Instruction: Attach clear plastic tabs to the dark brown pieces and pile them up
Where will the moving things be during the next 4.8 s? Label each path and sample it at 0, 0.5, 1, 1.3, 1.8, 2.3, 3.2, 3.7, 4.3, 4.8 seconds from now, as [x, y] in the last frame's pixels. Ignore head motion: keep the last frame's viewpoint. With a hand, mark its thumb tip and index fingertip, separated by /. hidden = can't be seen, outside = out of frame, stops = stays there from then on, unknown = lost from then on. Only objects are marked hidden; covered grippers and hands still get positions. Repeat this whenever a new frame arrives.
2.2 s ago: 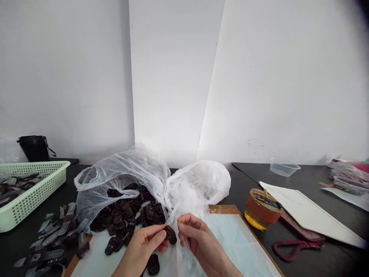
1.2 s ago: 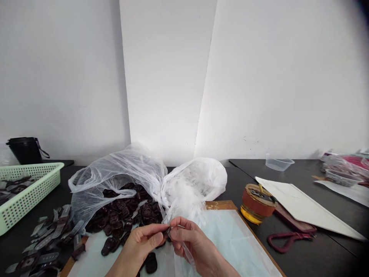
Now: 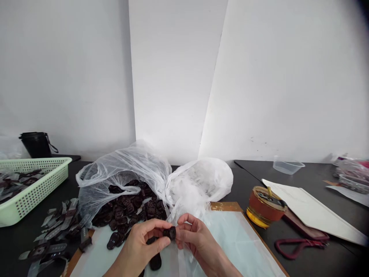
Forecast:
dark brown piece: [170, 232] [169, 234] [164, 233] [166, 232] [167, 232] [167, 232] [172, 238] [173, 239] [173, 237] [170, 237]
clear plastic tab: [176, 233] [171, 234] [167, 234] [168, 233] [171, 232] [172, 234] [174, 237] [175, 238] [174, 231] [166, 236]
left hand: [168, 239]/[173, 228] [165, 240]/[172, 230] [168, 237]/[172, 226] [170, 234]/[172, 226] [170, 233]/[171, 224] [170, 234]/[173, 226] [173, 243]/[174, 231] [174, 246]/[175, 233] [172, 235]/[173, 228] [166, 228]/[165, 215]
right hand: [176, 232]/[180, 224] [175, 233]/[174, 228] [167, 237]/[169, 236] [166, 237]/[169, 237] [172, 230]/[174, 236] [174, 228]/[174, 230] [177, 236]/[179, 224] [177, 239]/[177, 225] [175, 240]/[173, 229] [170, 243]/[167, 234]

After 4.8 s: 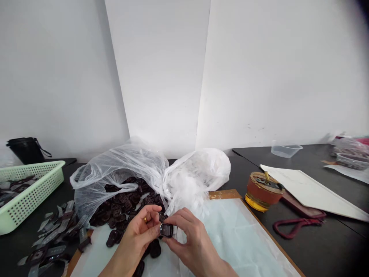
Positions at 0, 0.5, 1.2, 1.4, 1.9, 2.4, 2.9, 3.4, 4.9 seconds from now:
dark brown piece: [167, 230] [167, 231] [152, 217] hidden hidden hidden hidden hidden hidden
clear plastic tab: [163, 229] [163, 228] [150, 215] hidden hidden hidden hidden hidden hidden
dark brown piece: hidden [145, 250] [145, 250] [145, 250] [145, 250] [145, 250] [145, 250] [145, 244] [159, 222]
clear plastic tab: hidden hidden hidden hidden [173, 212] [166, 224] [157, 240] [163, 228] [164, 228]
dark brown piece: hidden hidden hidden hidden hidden [161, 233] [160, 224] hidden hidden
left hand: [162, 222]/[161, 210] [160, 218]/[158, 215] [149, 206]/[149, 208] [115, 194]/[115, 193] [134, 207]/[136, 207] [154, 225]/[157, 227] [156, 221]/[157, 222] [145, 254]/[150, 247] [155, 224]/[151, 225]
right hand: [168, 236]/[163, 228] [167, 238]/[166, 229] [173, 227]/[172, 216] [184, 215]/[177, 215] [176, 216]/[169, 216] [170, 221]/[166, 219] [158, 253]/[166, 250] [162, 232]/[165, 226] [166, 229]/[166, 225]

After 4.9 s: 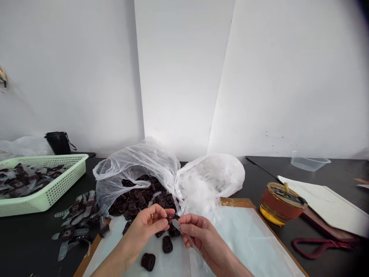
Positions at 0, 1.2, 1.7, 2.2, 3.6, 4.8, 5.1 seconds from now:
dark brown piece: [171, 220] [174, 223] [175, 226] [174, 230] [173, 224] [178, 230] [178, 230]
left hand: [170, 220]/[166, 221] [173, 231]/[169, 229] [174, 235]/[171, 232] [175, 239]/[174, 225] [175, 227]/[171, 220] [180, 236]/[176, 228] [179, 238]/[179, 232]

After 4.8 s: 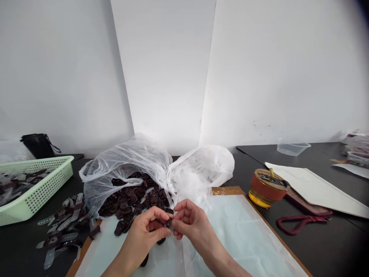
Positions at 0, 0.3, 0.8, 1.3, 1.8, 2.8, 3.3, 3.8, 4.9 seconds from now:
clear plastic tab: [171, 222] [171, 223] [169, 221] [168, 221] [169, 220] [164, 222] [163, 220] [165, 221] hidden
left hand: [171, 229]/[168, 222] [170, 231]/[170, 225] [170, 230]/[171, 224] [170, 229]/[171, 220] [169, 225]/[172, 217] [160, 218]/[157, 203] [154, 213]/[151, 207] [158, 216]/[162, 214] [146, 208]/[151, 205]
right hand: [170, 221]/[176, 211] [170, 222]/[176, 213] [168, 219]/[177, 212] [168, 217]/[177, 216] [170, 214]/[177, 211] [169, 230]/[165, 222] [174, 227]/[169, 222] [173, 227]/[170, 222] [175, 214]/[166, 213]

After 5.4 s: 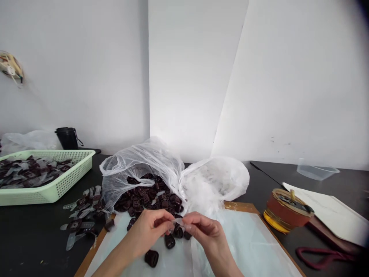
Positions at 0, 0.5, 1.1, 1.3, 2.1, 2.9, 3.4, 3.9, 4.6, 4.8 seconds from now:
dark brown piece: [152, 258] [152, 258] [163, 231] [167, 222] [175, 219] [178, 221] [177, 224] stops
clear plastic tab: [178, 222] [181, 233] [188, 234] [186, 230] [180, 225] stops
left hand: [174, 222]/[178, 225] [171, 240]/[175, 239] [168, 238]/[174, 230] [169, 220]/[175, 216] [174, 218]/[179, 211] [176, 223]/[183, 211] [178, 231]/[183, 217] [180, 234]/[184, 219] [183, 236]/[187, 221] [181, 233]/[185, 219]
right hand: [185, 224]/[184, 226] [192, 217]/[189, 218] [189, 219]/[187, 220] [186, 221]/[184, 222] [182, 227]/[183, 224] [183, 228]/[184, 226] [183, 227]/[185, 227] [183, 227]/[188, 226] [184, 225]/[191, 227] [185, 224]/[190, 224]

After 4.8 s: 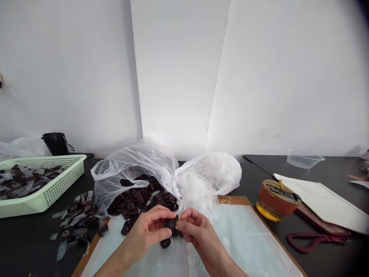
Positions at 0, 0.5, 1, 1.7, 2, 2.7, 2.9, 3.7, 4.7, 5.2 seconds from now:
left hand: [174, 231]/[178, 217] [173, 231]/[177, 216] [172, 232]/[175, 217] [172, 233]/[176, 218] [172, 233]/[177, 219] [172, 234]/[179, 221] [172, 233]/[178, 219] [168, 233]/[182, 222] [170, 235]/[185, 223] [172, 232]/[179, 217]
right hand: [177, 222]/[183, 222] [178, 222]/[181, 221] [175, 224]/[180, 220] [176, 223]/[181, 219] [177, 223]/[182, 220] [176, 223]/[183, 222] [176, 224]/[183, 222] [174, 226]/[181, 220] [178, 228]/[181, 222] [179, 226]/[176, 229]

